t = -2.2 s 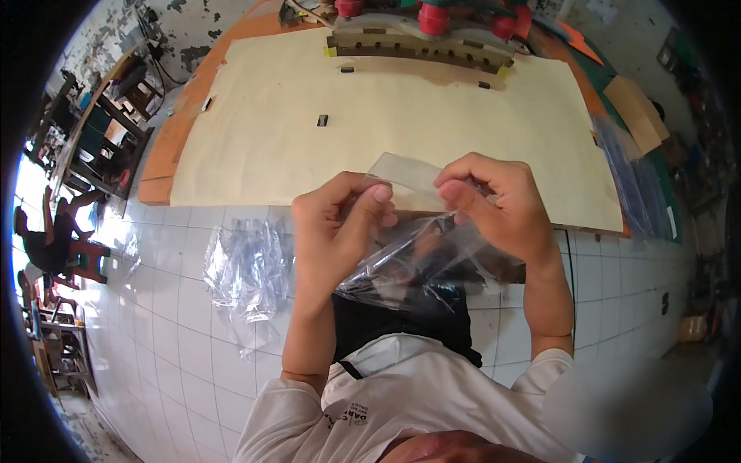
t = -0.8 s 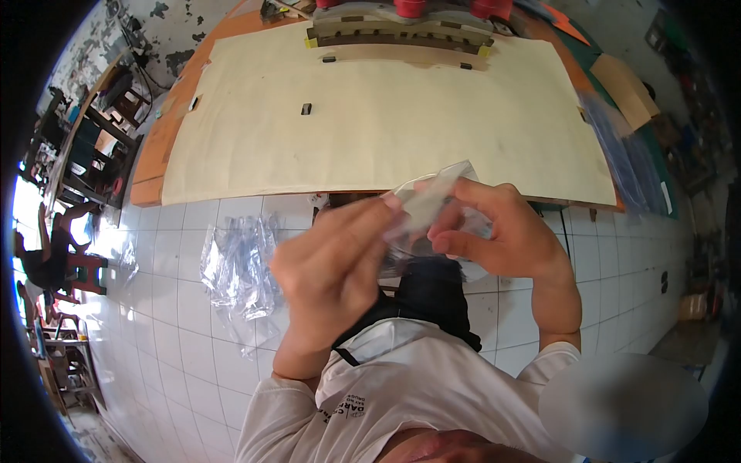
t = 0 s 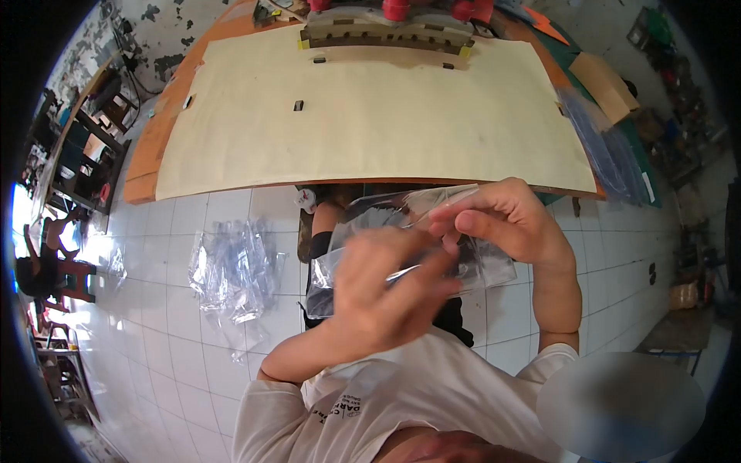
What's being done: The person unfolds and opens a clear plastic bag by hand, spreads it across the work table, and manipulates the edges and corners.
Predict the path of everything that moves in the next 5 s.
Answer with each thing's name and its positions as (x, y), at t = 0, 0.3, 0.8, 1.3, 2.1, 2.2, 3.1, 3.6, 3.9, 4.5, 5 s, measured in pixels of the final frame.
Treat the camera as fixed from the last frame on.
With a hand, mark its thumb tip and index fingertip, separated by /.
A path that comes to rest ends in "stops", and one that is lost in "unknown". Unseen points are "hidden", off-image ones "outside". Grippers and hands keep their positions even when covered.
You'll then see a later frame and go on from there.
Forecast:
clear plastic bag: (423, 237) (414, 241) (433, 221) (446, 208) (471, 201) (470, 200) (425, 165) (434, 189) (432, 180) (421, 185) (423, 189)
left hand: (449, 296)/(456, 261) (403, 233)/(405, 217) (375, 230)/(369, 223) (363, 226)/(356, 216) (368, 195)/(368, 186) (367, 191)/(366, 179) (325, 167)/(293, 107) (394, 203)/(347, 98) (397, 205)/(341, 86) (328, 194)/(353, 86) (401, 231)/(358, 85)
right hand: (459, 221)/(436, 216) (452, 218)/(430, 212) (513, 167)/(494, 169) (565, 147)/(543, 152) (591, 143)/(574, 141) (591, 144)/(574, 140) (615, 185)/(549, 125) (437, 227)/(406, 176) (394, 223)/(373, 160) (375, 258)/(365, 120) (380, 261)/(348, 142)

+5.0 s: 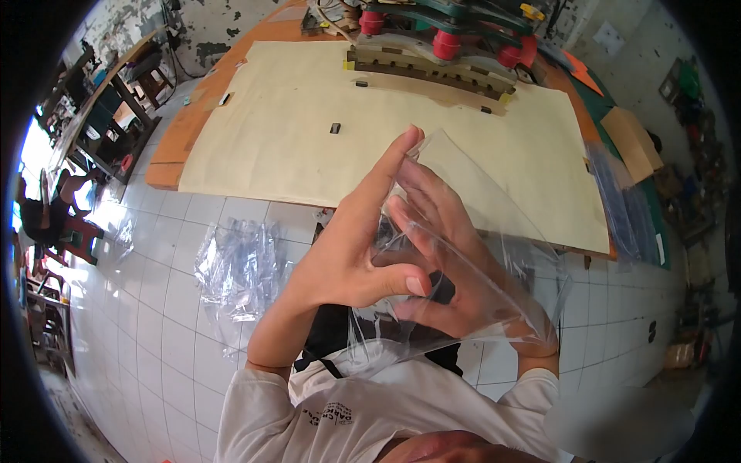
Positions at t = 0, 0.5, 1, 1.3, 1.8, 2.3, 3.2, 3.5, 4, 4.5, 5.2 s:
clear plastic bag: (452, 255) (460, 267) (473, 276) (469, 272) (473, 269) (454, 276) (418, 289) (414, 300) (409, 321) (428, 302) (416, 297)
left hand: (426, 294)/(404, 133) (452, 336)/(428, 139) (408, 368)/(439, 287) (372, 397)/(420, 303) (386, 368)/(480, 158) (377, 369)/(460, 133) (425, 177)/(421, 189) (422, 174)/(429, 188) (414, 216)/(424, 235) (439, 199)/(439, 216) (446, 162)/(436, 185)
right hand: (397, 309)/(390, 201) (420, 318)/(413, 244) (418, 311)/(379, 297) (412, 301)/(389, 272) (422, 280)/(428, 222) (403, 287)/(402, 250) (399, 311)/(393, 302) (401, 327)/(389, 332) (405, 352)/(386, 375) (416, 350)/(407, 357) (419, 354)/(412, 270)

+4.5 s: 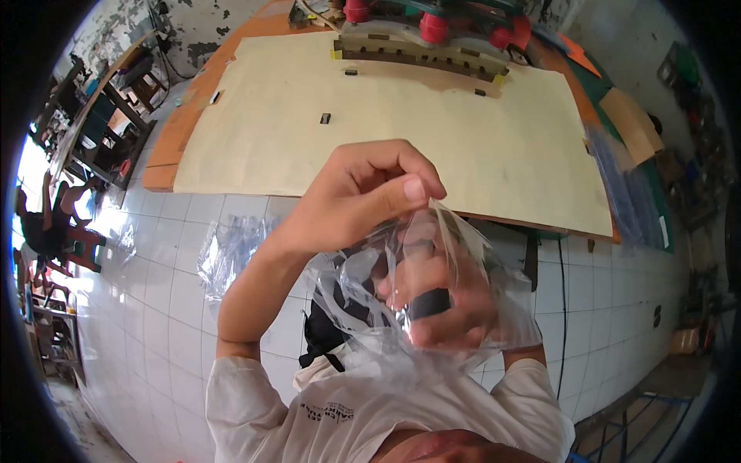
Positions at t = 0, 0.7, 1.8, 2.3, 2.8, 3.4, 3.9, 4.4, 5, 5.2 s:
clear plastic bag: (419, 292) (407, 287) (403, 321) (403, 309) (429, 294) (548, 206) (537, 167) (529, 174) (498, 190) (510, 236)
left hand: (424, 182)/(428, 200) (433, 145)/(425, 170) (448, 174)/(433, 202) (439, 178)/(415, 217) (420, 172)/(415, 186) (352, 243)/(343, 202) (395, 248)/(431, 241) (433, 193)/(431, 180) (512, 318)/(547, 299) (429, 203)/(444, 76)
right hand: (411, 342)/(397, 351) (413, 346)/(400, 259) (431, 380)/(418, 344) (435, 379)/(418, 337) (481, 363)/(497, 292) (696, 197)/(698, 93) (631, 81)/(623, 28) (636, 128)/(625, 75) (480, 193)/(472, 128) (515, 227)/(497, 131)

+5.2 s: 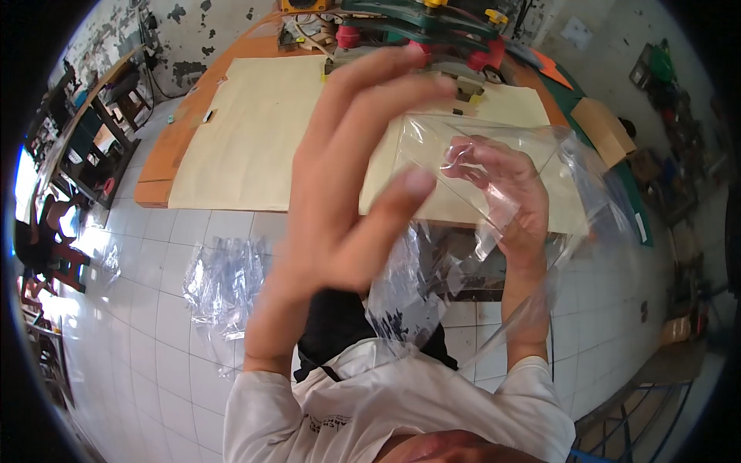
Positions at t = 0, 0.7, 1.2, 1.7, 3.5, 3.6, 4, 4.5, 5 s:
clear plastic bag: (492, 226) (521, 248) (482, 303) (481, 296) (389, 244) (418, 279) (536, 376) (451, 316) (443, 294)
left hand: (434, 192)/(441, 103) (414, 220)/(452, 193) (275, 281)/(354, 256) (438, 335)/(425, 271) outside/(264, 14) (288, 29)/(217, 49) (465, 325)/(493, 293) (461, 246)/(457, 241) (454, 249)/(462, 248)
right hand: (496, 217)/(477, 143) (546, 280)/(533, 197) (480, 328)/(443, 243) (433, 314)/(392, 218) (507, 281)/(505, 257) (564, 276)/(556, 255) (671, 320)/(664, 301) (537, 269)/(531, 222) (505, 235)/(511, 225)

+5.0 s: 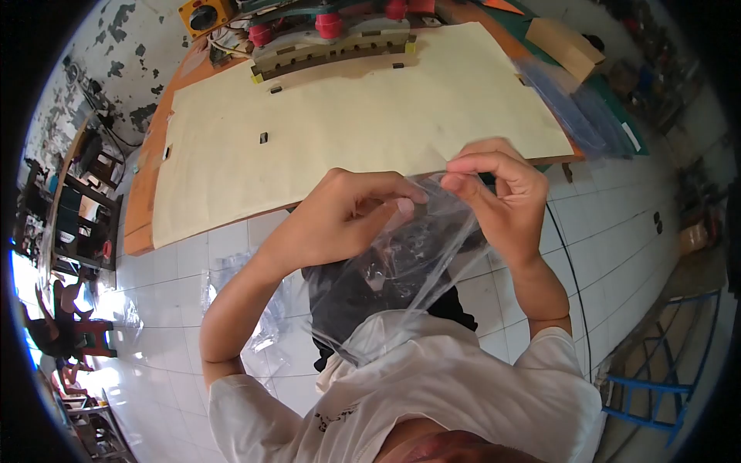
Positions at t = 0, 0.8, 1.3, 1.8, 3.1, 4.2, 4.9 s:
clear plastic bag: (399, 255) (382, 224) (357, 198) (343, 199) (340, 215) (362, 208) (367, 213)
left hand: (400, 205)/(412, 201) (391, 188)/(385, 186) (339, 157)/(341, 167) (336, 150)/(343, 164) (334, 155)/(346, 173) stops
right hand: (449, 175)/(454, 162) (416, 174)/(418, 168) (399, 169)/(411, 167) (395, 164)/(407, 165) (400, 175)/(414, 155) (411, 166)/(409, 159) (416, 173)/(407, 170)

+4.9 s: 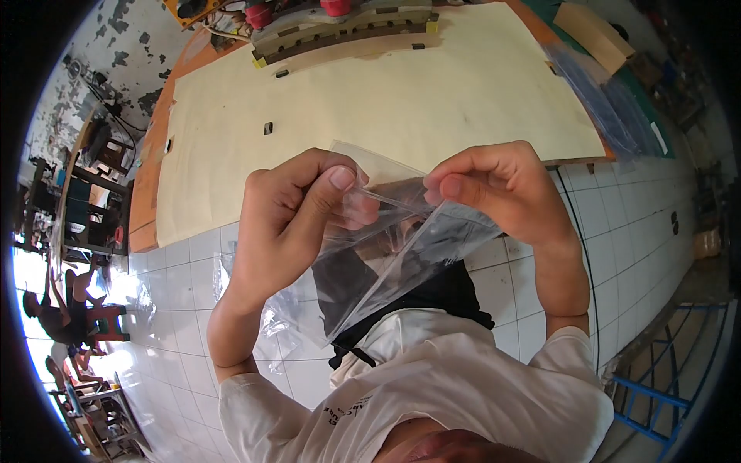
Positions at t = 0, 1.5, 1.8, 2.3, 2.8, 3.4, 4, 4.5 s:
clear plastic bag: (382, 237) (369, 251) (366, 262) (428, 267) (456, 288) (447, 258) (438, 240) (427, 242)
left hand: (340, 168)/(360, 182) (364, 176)/(375, 192) (376, 194)/(386, 202) (348, 281)/(349, 255) (327, 315)/(325, 260) (328, 279)/(315, 269) (326, 242)/(320, 228) (343, 271)/(285, 200)
right hand: (442, 189)/(431, 183) (423, 178)/(414, 166) (394, 176)/(393, 173) (587, 154)/(570, 152) (682, 174)/(666, 166) (657, 155)/(643, 149) (640, 141)/(627, 131) (642, 170)/(626, 157)

